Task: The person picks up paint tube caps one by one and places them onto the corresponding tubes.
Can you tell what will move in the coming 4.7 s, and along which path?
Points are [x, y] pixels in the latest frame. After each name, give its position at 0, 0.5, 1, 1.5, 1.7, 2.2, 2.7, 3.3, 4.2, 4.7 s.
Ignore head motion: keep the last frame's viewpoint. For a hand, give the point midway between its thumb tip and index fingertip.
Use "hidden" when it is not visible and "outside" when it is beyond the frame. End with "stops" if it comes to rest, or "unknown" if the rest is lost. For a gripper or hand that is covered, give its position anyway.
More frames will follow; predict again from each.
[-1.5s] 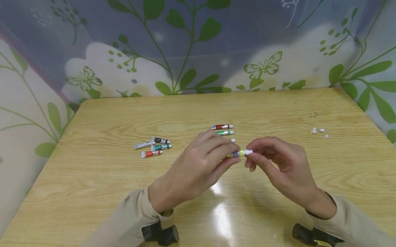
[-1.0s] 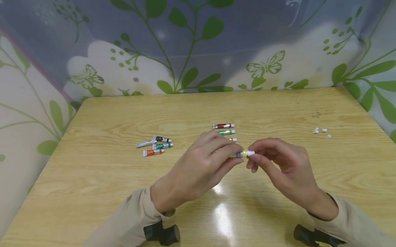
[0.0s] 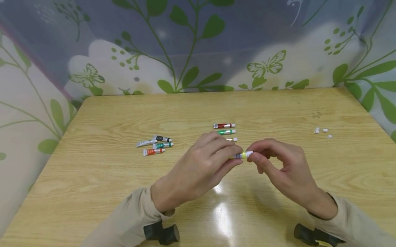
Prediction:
yellow paint tube: [239, 156] [241, 159] [239, 157] [239, 156] [239, 157] [238, 156] [240, 159] [240, 163] [246, 162] [244, 163]
right hand: [248, 152] [250, 157] [250, 151] [250, 155] [250, 156] [248, 156] [248, 159] [248, 166] [253, 164] [252, 165]

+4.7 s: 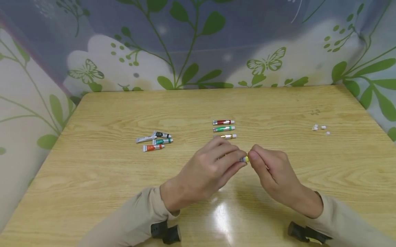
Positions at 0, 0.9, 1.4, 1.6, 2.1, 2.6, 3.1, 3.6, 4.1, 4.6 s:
yellow paint tube: [243, 159] [233, 146] [227, 139] [227, 141] [227, 142] [228, 142] stops
white tube cap: [248, 152] [245, 144] [238, 137] [236, 140] stops
left hand: [242, 158] [233, 146] [227, 141] stops
right hand: [251, 160] [261, 133] [264, 126] [269, 127] [310, 127] [320, 130] [321, 132] [320, 133] [322, 135] [323, 137]

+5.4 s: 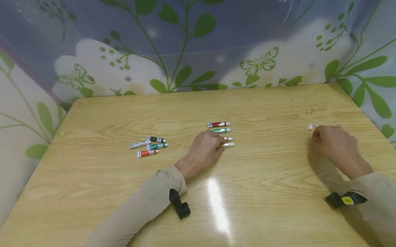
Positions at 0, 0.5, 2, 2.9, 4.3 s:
orange paint tube: [147, 153] [147, 153] [148, 152] [169, 147] [206, 149]
white tube cap: hidden hidden hidden [291, 147] [267, 148]
left hand: [224, 145] [223, 143] [159, 151] [173, 147] [209, 150]
right hand: [310, 137] [308, 139] [293, 145] [285, 147] [264, 148]

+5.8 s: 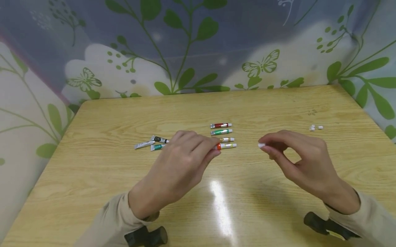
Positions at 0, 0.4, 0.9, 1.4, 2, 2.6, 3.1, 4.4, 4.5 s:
orange paint tube: [217, 147] [219, 149] [222, 150] [228, 151] [233, 156] stops
white tube cap: [261, 145] [255, 144] [252, 146] [248, 146] [246, 150] [244, 152] [243, 153] stops
left hand: [218, 147] [220, 149] [222, 151] [227, 150] [233, 155] stops
right hand: [259, 144] [253, 144] [250, 145] [246, 146] [246, 150] [244, 152] [243, 154] [238, 154] [238, 154]

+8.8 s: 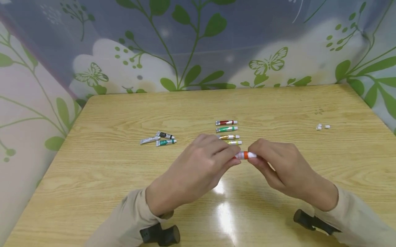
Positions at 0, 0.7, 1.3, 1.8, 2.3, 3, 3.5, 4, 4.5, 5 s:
orange paint tube: [241, 156] [243, 158] [245, 160] [243, 157] [242, 162] [238, 154] [230, 151] stops
white tube cap: [252, 155] hidden hidden [251, 156] hidden hidden [239, 149] [238, 154] stops
left hand: [238, 156] [241, 158] [241, 158] [239, 156] [239, 162] [235, 156] [226, 153] stops
right hand: [247, 157] [253, 161] [252, 162] [248, 157] [249, 162] [246, 154] [251, 145] [282, 139] [306, 140] [319, 131]

